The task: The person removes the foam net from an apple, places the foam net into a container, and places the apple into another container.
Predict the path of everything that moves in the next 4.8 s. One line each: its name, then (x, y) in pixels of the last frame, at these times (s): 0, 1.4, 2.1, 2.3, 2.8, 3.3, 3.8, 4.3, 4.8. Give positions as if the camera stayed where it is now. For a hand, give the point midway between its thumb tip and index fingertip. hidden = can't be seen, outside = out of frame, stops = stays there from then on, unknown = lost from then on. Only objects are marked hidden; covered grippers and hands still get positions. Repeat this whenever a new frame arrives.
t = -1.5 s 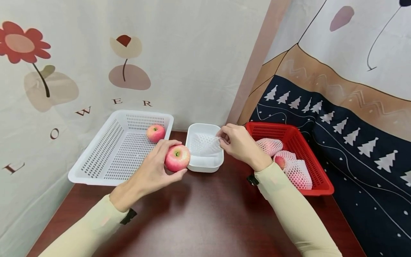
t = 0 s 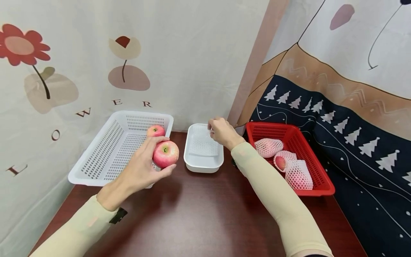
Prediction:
red apple: (166, 154) (159, 144) (154, 134) (150, 131) (146, 126) (140, 125) (137, 126) (137, 132) (136, 136)
left hand: (164, 152) (158, 142) (152, 133) (147, 129) (142, 124) (134, 122) (130, 125) (129, 130) (129, 136)
right hand: (205, 131) (207, 141) (210, 150) (211, 153) (217, 157) (225, 161) (232, 160) (242, 160) (249, 160)

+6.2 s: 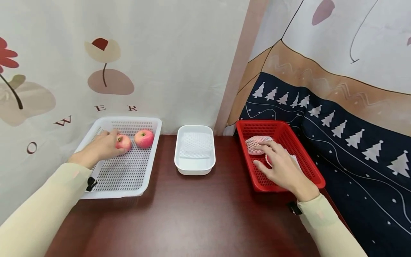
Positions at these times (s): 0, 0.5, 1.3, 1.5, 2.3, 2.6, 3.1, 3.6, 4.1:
left hand: (114, 141) (119, 141) (130, 169) (132, 179) (139, 191) (142, 190) (146, 185) (151, 180) (156, 179)
right hand: (250, 156) (254, 151) (254, 147) (254, 146) (250, 142) (250, 142) (250, 142) (247, 146) (247, 149)

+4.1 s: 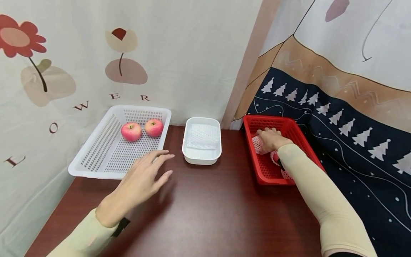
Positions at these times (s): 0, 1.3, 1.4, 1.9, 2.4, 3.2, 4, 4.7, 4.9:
red apple: (263, 143) (263, 135) (262, 135) (259, 135) (250, 141) (235, 150) (221, 158) (214, 163) (213, 165)
white foam net: (260, 144) (260, 135) (260, 135) (257, 135) (247, 141) (232, 150) (218, 158) (212, 163) (211, 165)
left hand: (166, 164) (176, 163) (177, 164) (181, 165) (187, 165) (197, 162) (198, 160) (197, 164) (200, 165)
right hand: (253, 144) (253, 135) (253, 135) (253, 135) (243, 140) (227, 150) (212, 157) (204, 163) (203, 164)

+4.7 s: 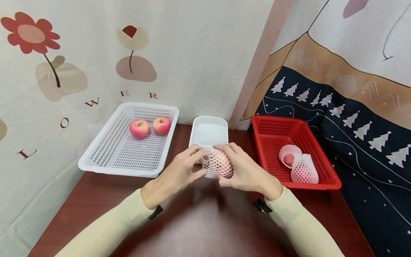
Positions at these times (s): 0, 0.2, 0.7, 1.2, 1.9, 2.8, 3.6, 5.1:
red apple: (221, 163) (220, 165) (220, 167) (216, 168) (208, 167) (205, 166) (199, 166) (191, 159)
white foam net: (218, 163) (217, 165) (218, 167) (216, 169) (211, 169) (211, 168) (212, 166) (219, 159)
left hand: (203, 163) (206, 165) (206, 168) (205, 171) (201, 171) (200, 169) (197, 167) (189, 160)
right hand: (211, 163) (210, 164) (209, 165) (207, 164) (204, 166) (212, 166) (217, 164) (226, 154)

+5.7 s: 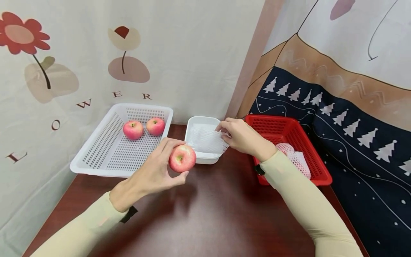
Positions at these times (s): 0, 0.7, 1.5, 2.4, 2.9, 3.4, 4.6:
red apple: (182, 158) (180, 157) (172, 151) (158, 142) (151, 137) (144, 131) (140, 135)
left hand: (180, 160) (178, 158) (169, 150) (154, 141) (147, 137) (140, 131) (133, 135)
right hand: (214, 134) (202, 134) (203, 137) (222, 147) (235, 150) (243, 151) (259, 153)

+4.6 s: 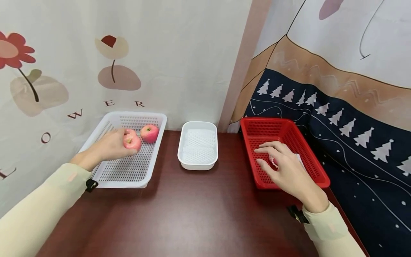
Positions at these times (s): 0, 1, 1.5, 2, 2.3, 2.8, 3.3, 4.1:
red apple: (132, 143) (129, 158) stops
left hand: (125, 143) (121, 156) (119, 152) (118, 150) (119, 150) (118, 158) (122, 165) (127, 172)
right hand: (253, 158) (259, 157) (258, 155) (259, 153) (262, 150) (268, 147) (272, 146) (272, 151)

